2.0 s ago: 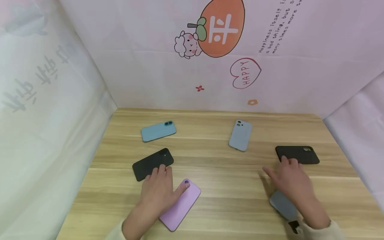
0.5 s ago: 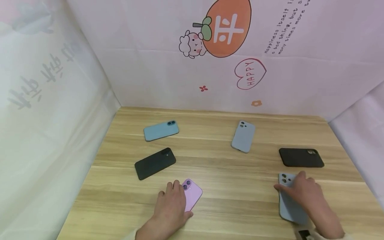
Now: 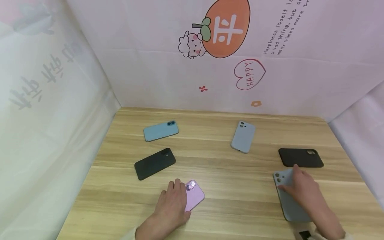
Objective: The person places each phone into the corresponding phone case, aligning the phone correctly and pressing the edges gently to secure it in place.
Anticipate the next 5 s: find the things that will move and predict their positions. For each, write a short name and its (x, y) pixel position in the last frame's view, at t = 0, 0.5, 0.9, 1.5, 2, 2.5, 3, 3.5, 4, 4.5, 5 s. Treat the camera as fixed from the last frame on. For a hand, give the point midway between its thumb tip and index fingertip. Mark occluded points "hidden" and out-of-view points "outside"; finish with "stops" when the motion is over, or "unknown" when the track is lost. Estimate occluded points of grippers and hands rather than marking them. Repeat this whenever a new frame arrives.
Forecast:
pink phone: (183, 203) (182, 199) (183, 199) (185, 178) (192, 164) (199, 164) (205, 166) (205, 166) (205, 163) stops
light blue phone case: (292, 195) (291, 195) (286, 190) (272, 177) (247, 163) (221, 153) (208, 151) (204, 154) (204, 157) (203, 158) (205, 161)
left hand: (189, 202) (191, 199) (189, 196) (188, 169) (192, 151) (202, 148) (205, 143) stops
right hand: (292, 176) (286, 180) (280, 177) (267, 166) (246, 151) (223, 141) (210, 137) (207, 141) (207, 143) (212, 139) (206, 134)

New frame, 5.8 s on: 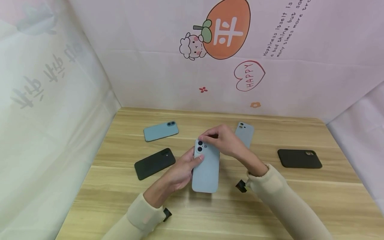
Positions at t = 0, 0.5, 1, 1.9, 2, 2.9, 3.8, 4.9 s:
pink phone: (206, 165) (205, 165) (205, 165) (205, 165) (205, 165) (207, 164) (201, 155) (202, 162)
light blue phone case: (206, 165) (205, 165) (205, 165) (205, 165) (205, 165) (207, 164) (201, 155) (202, 162)
left hand: (208, 149) (208, 150) (208, 151) (208, 151) (208, 151) (207, 154) (200, 146) (200, 148)
right hand: (203, 140) (203, 140) (209, 141) (214, 142) (214, 142) (217, 141) (213, 152) (214, 163)

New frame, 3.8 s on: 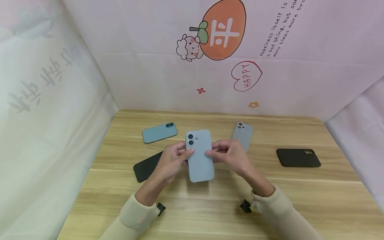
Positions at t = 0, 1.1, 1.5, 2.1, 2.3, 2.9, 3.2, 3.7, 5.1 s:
pink phone: (200, 156) (201, 162) (202, 166) (199, 156) (199, 156) (203, 163) (202, 158) stops
light blue phone case: (200, 156) (201, 162) (202, 166) (199, 156) (199, 156) (203, 163) (202, 158) stops
left hand: (198, 147) (199, 148) (200, 151) (193, 143) (194, 145) (199, 155) (198, 152) stops
right hand: (211, 153) (213, 164) (213, 165) (217, 156) (218, 156) (219, 156) (218, 151) (221, 149) (225, 149)

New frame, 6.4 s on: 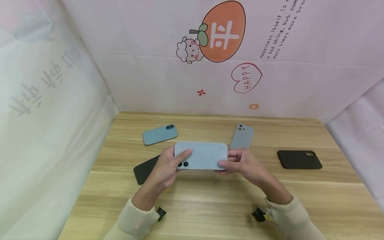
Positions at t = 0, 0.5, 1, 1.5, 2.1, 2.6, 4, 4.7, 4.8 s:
pink phone: (200, 156) (200, 156) (201, 158) (206, 173) (210, 179) (213, 183) (211, 198) stops
light blue phone case: (200, 156) (200, 156) (201, 158) (206, 173) (210, 179) (213, 183) (211, 198) stops
left hand: (195, 149) (195, 149) (196, 150) (204, 164) (207, 167) (210, 176) (211, 191) (206, 193) (205, 192)
right hand: (221, 163) (221, 166) (222, 169) (222, 169) (222, 177) (225, 184) (224, 192) stops

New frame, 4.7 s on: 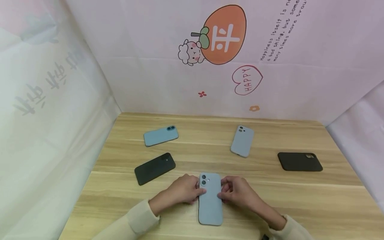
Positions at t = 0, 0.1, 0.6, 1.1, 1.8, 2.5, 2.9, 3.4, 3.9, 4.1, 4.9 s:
left hand: (206, 194) (205, 193) (203, 195) (202, 195) (194, 176) (169, 163) (161, 167) (160, 169) (161, 170) (161, 169) (162, 159)
right hand: (222, 192) (222, 191) (223, 191) (222, 192) (238, 174) (251, 151) (248, 142) (247, 142) (243, 140) (242, 139) (240, 136)

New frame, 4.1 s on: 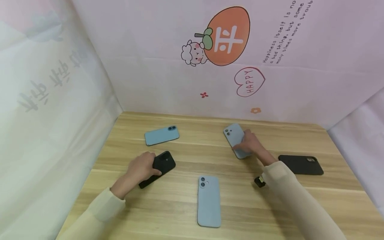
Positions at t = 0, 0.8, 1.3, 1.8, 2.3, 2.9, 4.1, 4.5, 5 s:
black phone: (157, 169) (156, 165) (162, 159) (176, 157) (187, 160) (195, 160) (201, 163) (200, 163) (203, 167)
light blue phone case: (238, 141) (236, 141) (240, 140) (239, 140) (228, 141) (215, 143) (200, 152) (199, 153) (203, 158)
left hand: (162, 168) (163, 159) (167, 149) (181, 147) (192, 149) (200, 148) (201, 146) (200, 146) (207, 151)
right hand: (243, 140) (241, 137) (243, 137) (241, 135) (230, 136) (218, 137) (205, 146) (209, 144) (212, 132)

